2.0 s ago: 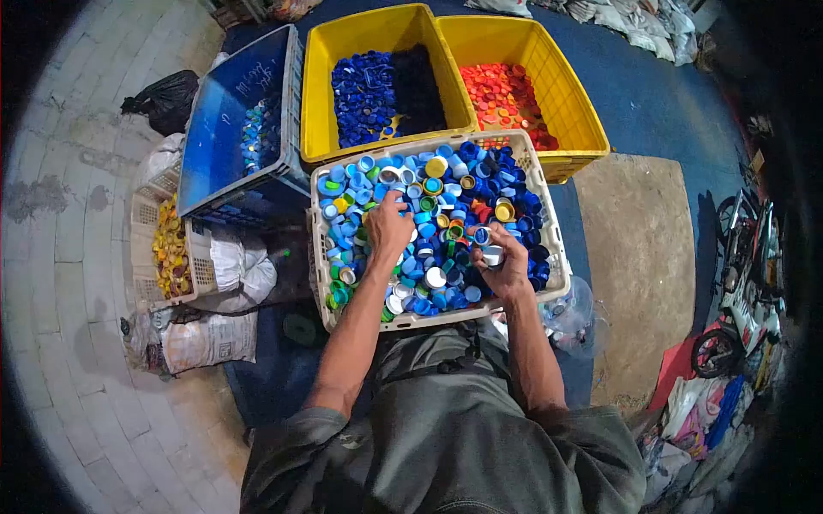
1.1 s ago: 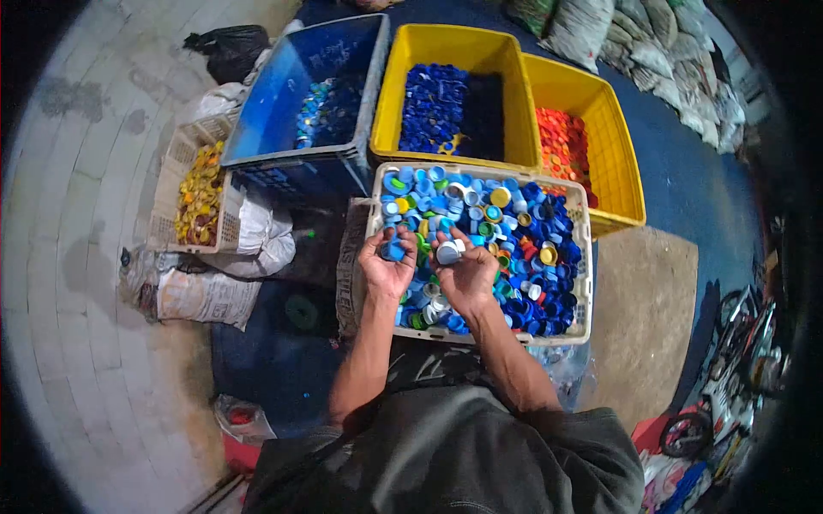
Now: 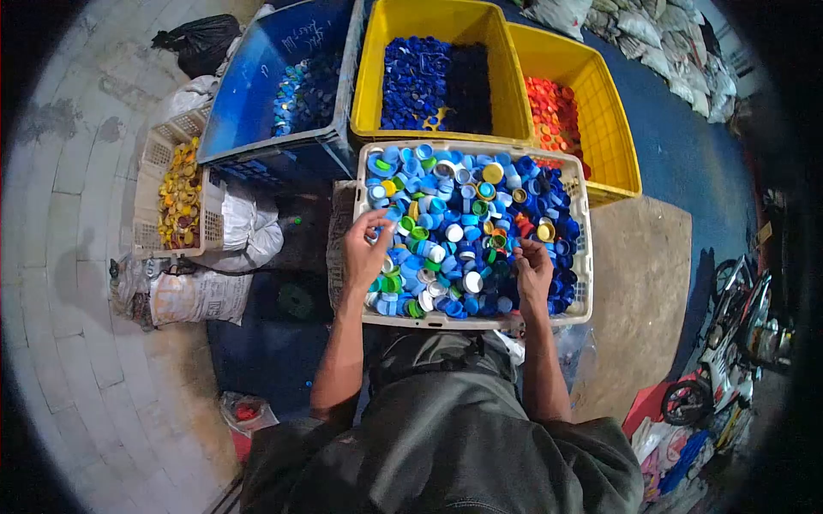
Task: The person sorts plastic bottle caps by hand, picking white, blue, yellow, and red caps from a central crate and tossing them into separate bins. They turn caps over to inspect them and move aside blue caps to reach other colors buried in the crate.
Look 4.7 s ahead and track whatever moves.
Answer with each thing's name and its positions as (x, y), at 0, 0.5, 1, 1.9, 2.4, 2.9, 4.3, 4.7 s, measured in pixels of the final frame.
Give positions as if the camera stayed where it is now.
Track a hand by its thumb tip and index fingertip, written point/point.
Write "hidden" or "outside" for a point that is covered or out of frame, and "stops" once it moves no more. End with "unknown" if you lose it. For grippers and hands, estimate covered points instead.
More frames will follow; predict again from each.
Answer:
handful of white caps: hidden hidden (534, 256) (480, 281) (514, 277) (513, 291) (514, 271) (485, 269)
handful of white caps: hidden hidden hidden (402, 267) (389, 265) (419, 264) (424, 282) (413, 264)
left hand: (393, 224)/(387, 216) (414, 256)/(409, 234) (436, 266)/(453, 235) (412, 258)/(414, 243) (426, 285)/(437, 266) (422, 263)/(428, 250) (422, 277)/(422, 276) (398, 253)/(424, 234)
right hand: (518, 253)/(522, 241) (454, 242)/(465, 225) (540, 245)/(531, 234) (472, 281)/(489, 285) (508, 280)/(505, 268) (513, 264)/(503, 270) (516, 256)/(504, 242) (502, 259)/(481, 237)

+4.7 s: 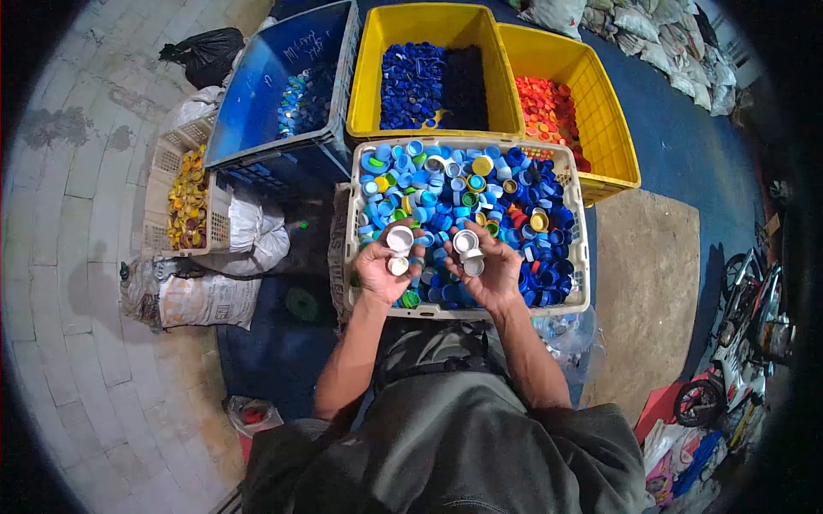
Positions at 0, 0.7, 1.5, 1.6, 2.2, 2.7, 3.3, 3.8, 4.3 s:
handful of white caps: (468, 252) (428, 240) (268, 94) (267, 103) hidden hidden hidden hidden hidden
handful of white caps: (399, 249) (397, 246) (250, 107) (253, 114) hidden hidden hidden hidden hidden
left hand: (384, 239)/(409, 221) (376, 232)/(394, 220) (214, 138)/(266, 125) (243, 155)/(279, 142) (323, 218)/(325, 206) (359, 236)/(344, 215) (387, 216)/(388, 198) (332, 218)/(340, 215) (381, 225)/(386, 202)
right hand: (487, 243)/(467, 223) (435, 262)/(435, 221) (317, 131)/(317, 117) (349, 155)/(350, 136) (395, 224)/(395, 207) (396, 188)/(401, 171) (458, 225)/(458, 226) (383, 219)/(389, 212) (464, 245)/(464, 231)

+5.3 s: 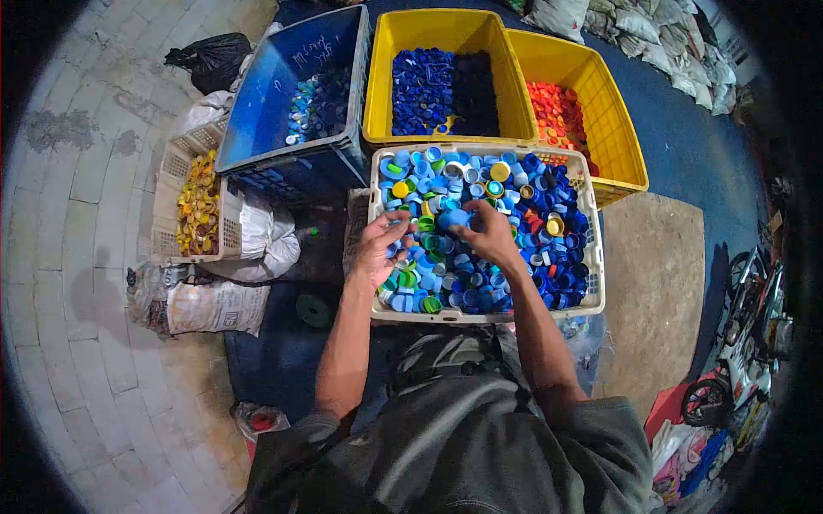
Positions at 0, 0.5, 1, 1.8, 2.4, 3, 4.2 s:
handful of light blue caps: (395, 239) hidden hidden hidden (446, 243) (414, 246) hidden
handful of light blue caps: (454, 220) (510, 260) hidden hidden (519, 258) (437, 244) hidden
left hand: (405, 222)/(405, 218) (450, 230)/(442, 204) (421, 217)/(425, 212) (498, 247)/(494, 252) (435, 220)/(459, 225) (394, 231)/(408, 225) (395, 242)/(388, 225)
right hand: (460, 228)/(465, 212) (509, 235)/(500, 247) (474, 217)/(473, 216) (496, 266)/(503, 255) (533, 248)/(523, 241) (437, 250)/(436, 224) (465, 256)/(463, 236)

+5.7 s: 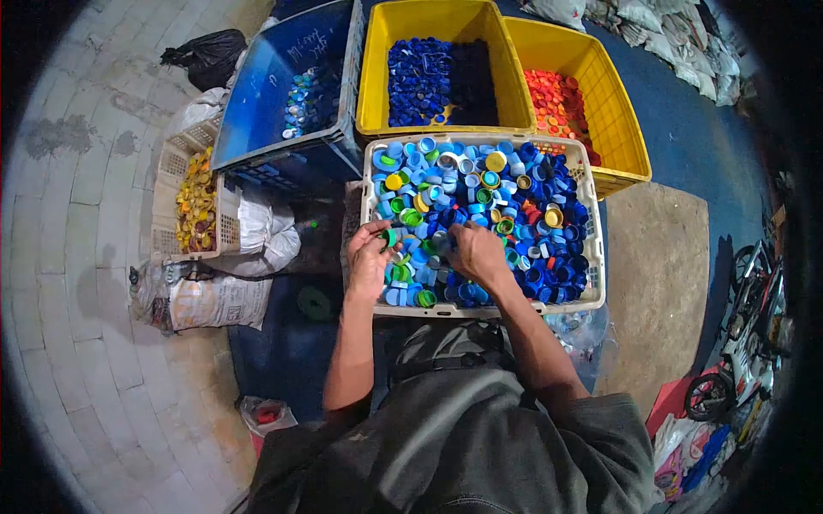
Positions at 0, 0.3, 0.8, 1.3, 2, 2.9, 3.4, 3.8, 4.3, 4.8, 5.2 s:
handful of green and white caps: (390, 238) (385, 237) (376, 235) (367, 234) hidden (370, 230) (396, 235) (390, 225) hidden hidden hidden
handful of blue, green and white caps: hidden hidden (494, 269) (436, 216) (478, 229) (459, 227) (448, 226) (412, 224) hidden hidden hidden
left hand: (386, 238)/(387, 224) (388, 236)/(387, 234) (411, 212)/(405, 198) (361, 221)/(369, 214) (398, 222)/(410, 208) (356, 213)/(373, 204) (375, 213)/(392, 210) (368, 210)/(383, 207) (289, 183)/(311, 169) (367, 204)/(360, 191) (398, 190)/(385, 161)
right hand: (453, 246)/(458, 237) (447, 245)/(455, 241) (504, 273)/(487, 260) (431, 225)/(444, 216) (480, 217)/(476, 227) (441, 237)/(450, 228) (463, 204)/(450, 199) (417, 202)/(401, 205) (412, 170)/(413, 153) (471, 231)/(473, 257) (464, 242)/(476, 260)

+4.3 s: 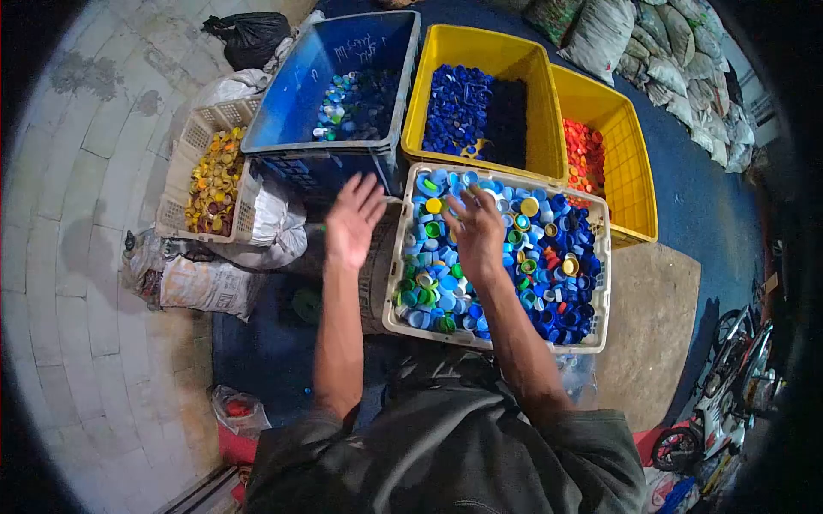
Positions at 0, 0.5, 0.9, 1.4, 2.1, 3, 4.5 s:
left hand: (342, 189)/(363, 179) (411, 225)/(405, 211) (437, 217)/(432, 186) (424, 221)/(415, 210) (419, 289)/(430, 257) (459, 296)/(463, 268) (445, 284)/(448, 278)
right hand: (470, 204)/(469, 187) (504, 269)/(501, 293) (496, 278)/(502, 296) (461, 212)/(475, 202) (526, 249)/(524, 244) (503, 291)/(503, 289) (487, 302)/(489, 296)

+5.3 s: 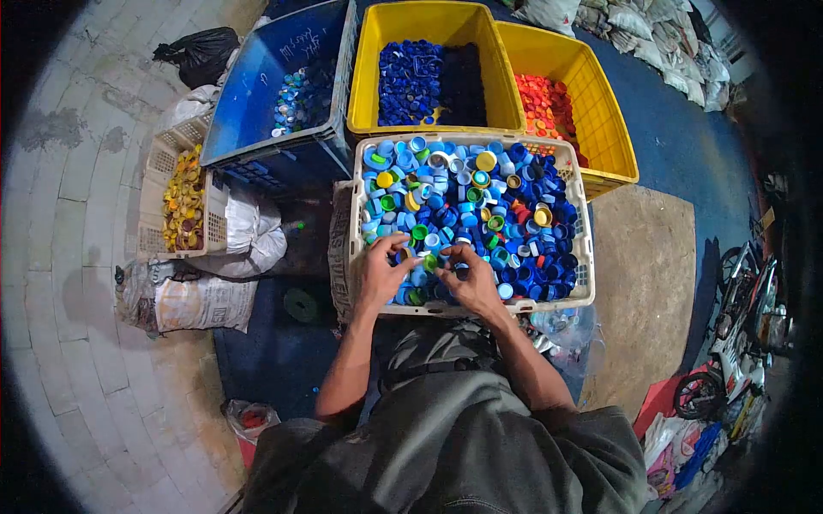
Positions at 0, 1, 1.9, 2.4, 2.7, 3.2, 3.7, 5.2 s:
handful of light blue caps: hidden (489, 268) hidden hidden (485, 257) hidden hidden (395, 207)
handful of light blue caps: hidden hidden hidden hidden hidden (383, 245) hidden (378, 219)
left hand: (417, 262)/(408, 241) (401, 261)/(386, 239) (388, 245)/(382, 239) (390, 249)/(378, 227) (412, 244)/(392, 225) (398, 251)/(381, 222) (375, 233)/(375, 223) (351, 208)/(369, 199)
right hand: (440, 271)/(445, 254) (509, 240)/(493, 247) (420, 243)/(425, 234) (427, 242)/(442, 230) (498, 235)/(478, 236) (419, 224)/(426, 217) (413, 224)/(422, 220) (386, 212)/(380, 197)

